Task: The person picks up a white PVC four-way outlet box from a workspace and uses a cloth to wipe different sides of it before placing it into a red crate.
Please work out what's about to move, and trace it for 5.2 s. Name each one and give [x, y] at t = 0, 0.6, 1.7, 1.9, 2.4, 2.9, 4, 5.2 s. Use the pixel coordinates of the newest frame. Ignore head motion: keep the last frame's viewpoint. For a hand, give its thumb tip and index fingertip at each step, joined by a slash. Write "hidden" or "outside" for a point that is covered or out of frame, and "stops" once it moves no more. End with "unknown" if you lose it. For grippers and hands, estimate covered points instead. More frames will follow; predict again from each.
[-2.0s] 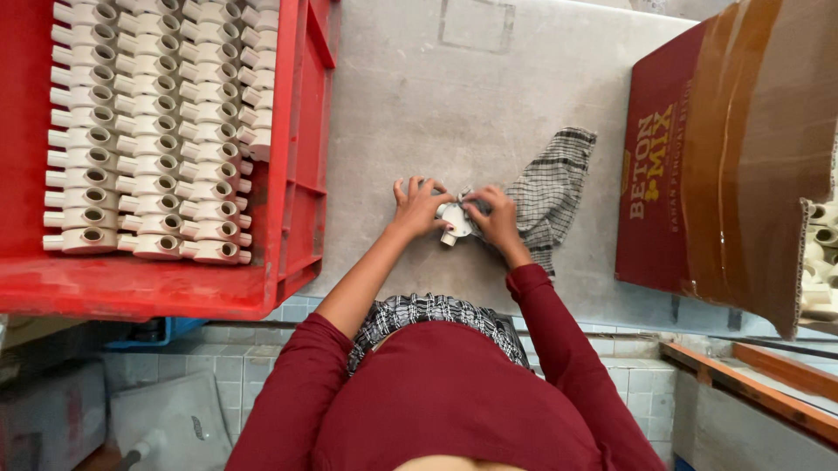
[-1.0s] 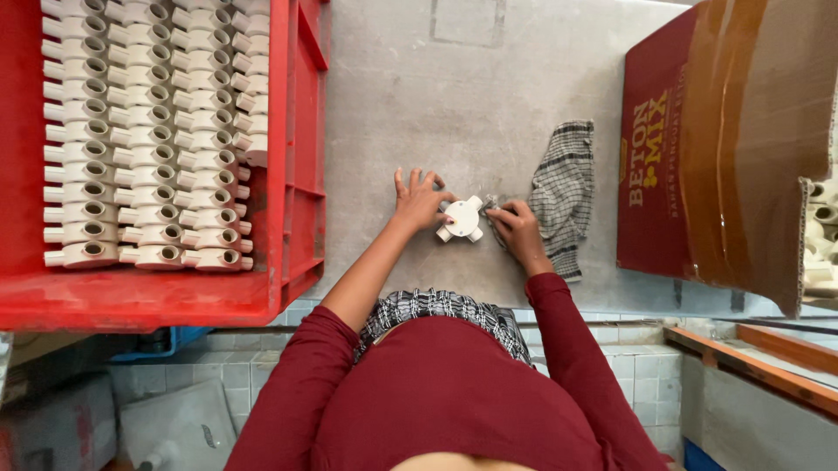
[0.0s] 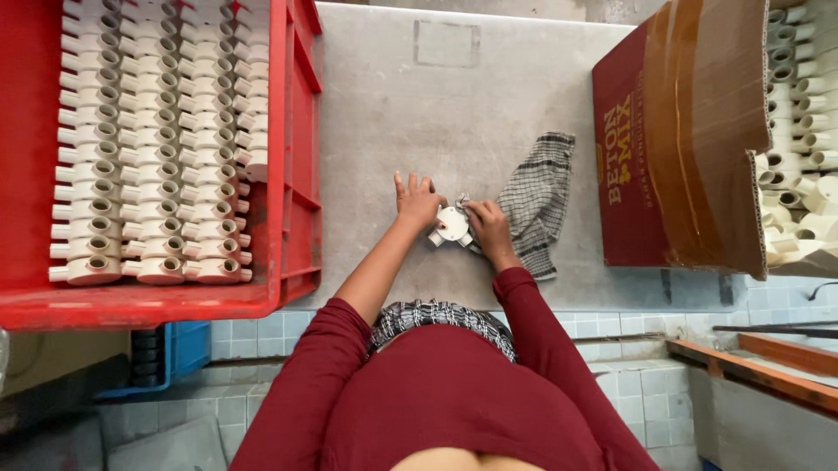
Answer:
white PVC four-way outlet box: [452, 224] [453, 223] [446, 218] [437, 193] [309, 151] [190, 145] hidden [290, 190]
gray checkered cloth: [538, 199] [562, 204] [538, 205] stops
left hand: [444, 226]/[445, 207] [433, 196]/[424, 194] [441, 203]/[436, 208] [425, 180]/[414, 177] [292, 168]/[259, 129] [140, 132]/[147, 117] [215, 133]/[257, 163] [173, 126]/[223, 158]
right hand: [467, 211]/[464, 204] [509, 225]/[519, 215] [453, 214]/[454, 220] [453, 199]/[457, 189] [351, 160]/[349, 122] [211, 162]/[221, 121] [245, 164]/[278, 146] [342, 177]/[340, 177]

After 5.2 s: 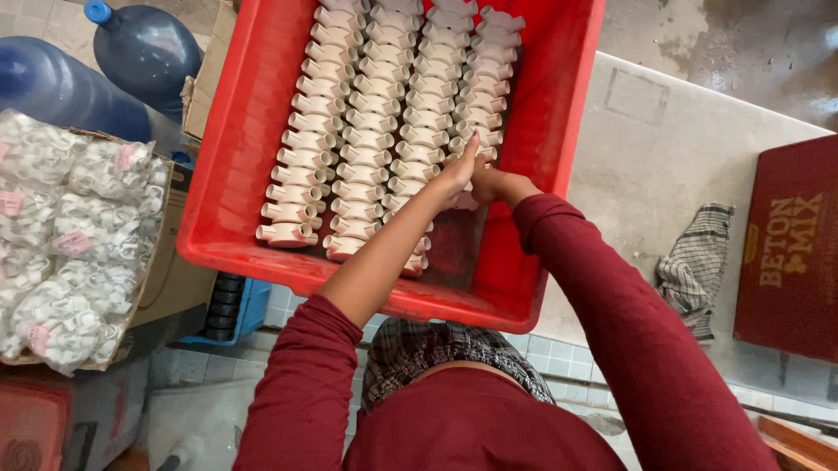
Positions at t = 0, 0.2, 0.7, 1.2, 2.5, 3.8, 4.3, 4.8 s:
left hand: [491, 129]/[476, 160] [480, 126]/[461, 155] [475, 128]/[453, 161] [483, 131]/[455, 151] [597, 149]/[574, 139] outside outside outside
right hand: [485, 187]/[482, 186] [487, 175]/[494, 177] [469, 195]/[470, 180] [468, 210]/[471, 210] [450, 232]/[455, 224] outside outside outside

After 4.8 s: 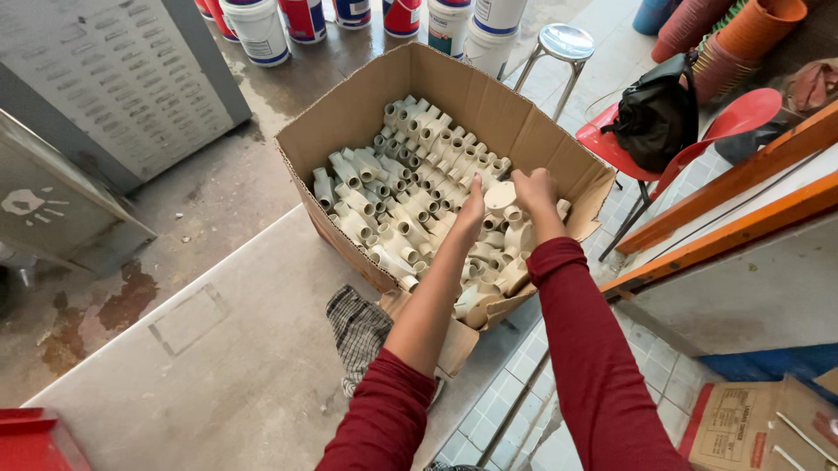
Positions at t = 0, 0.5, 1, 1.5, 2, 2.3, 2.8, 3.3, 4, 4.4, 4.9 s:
white PVC four-way outlet box: [500, 198] [474, 173] [234, 352] [260, 454] [274, 467] [274, 467] [274, 467] [274, 467] outside [285, 466] [289, 460]
gray checkered cloth: [357, 334] [357, 334] [357, 334] [357, 334] [357, 334] [381, 348] [272, 275] [304, 326] [294, 343] [300, 338] [309, 338]
left hand: [484, 169]/[486, 195] [446, 160]/[451, 147] [195, 416]/[197, 343] [229, 465]/[248, 457] outside outside outside outside outside/[272, 456] outside/[267, 456] outside/[270, 457]
right hand: [511, 175]/[520, 183] [513, 172]/[524, 149] [327, 323]/[322, 279] [296, 450]/[290, 411] [345, 330]/[343, 319] [357, 309]/[368, 283] [312, 214]/[300, 209] [350, 441]/[346, 418] outside outside/[261, 457] [307, 449]/[297, 446]

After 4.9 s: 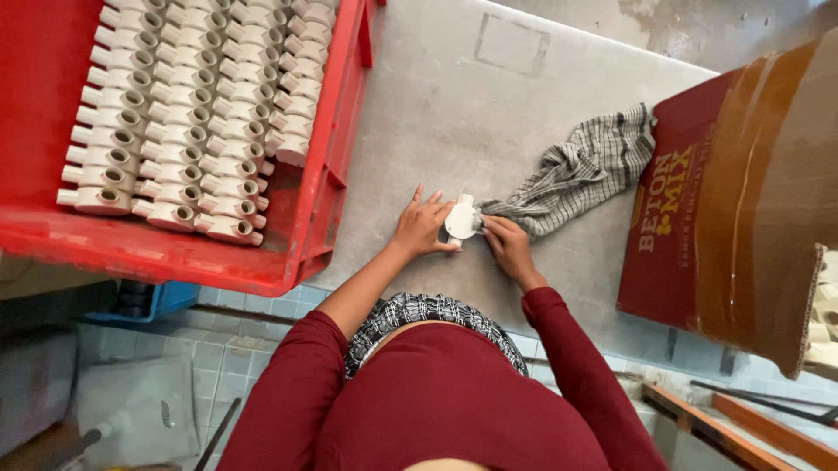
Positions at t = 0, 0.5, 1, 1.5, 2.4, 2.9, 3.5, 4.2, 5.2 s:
gray checkered cloth: [580, 173] [562, 174] [565, 178] [562, 174] [568, 171] [571, 171] stops
right hand: [481, 229]/[477, 219] [454, 244]/[446, 236] [464, 229]/[455, 220] [459, 208]/[455, 197] [472, 198]/[469, 184] [468, 204]/[473, 196] [477, 211]/[466, 197] [526, 221]/[523, 216] [465, 251]/[467, 222]

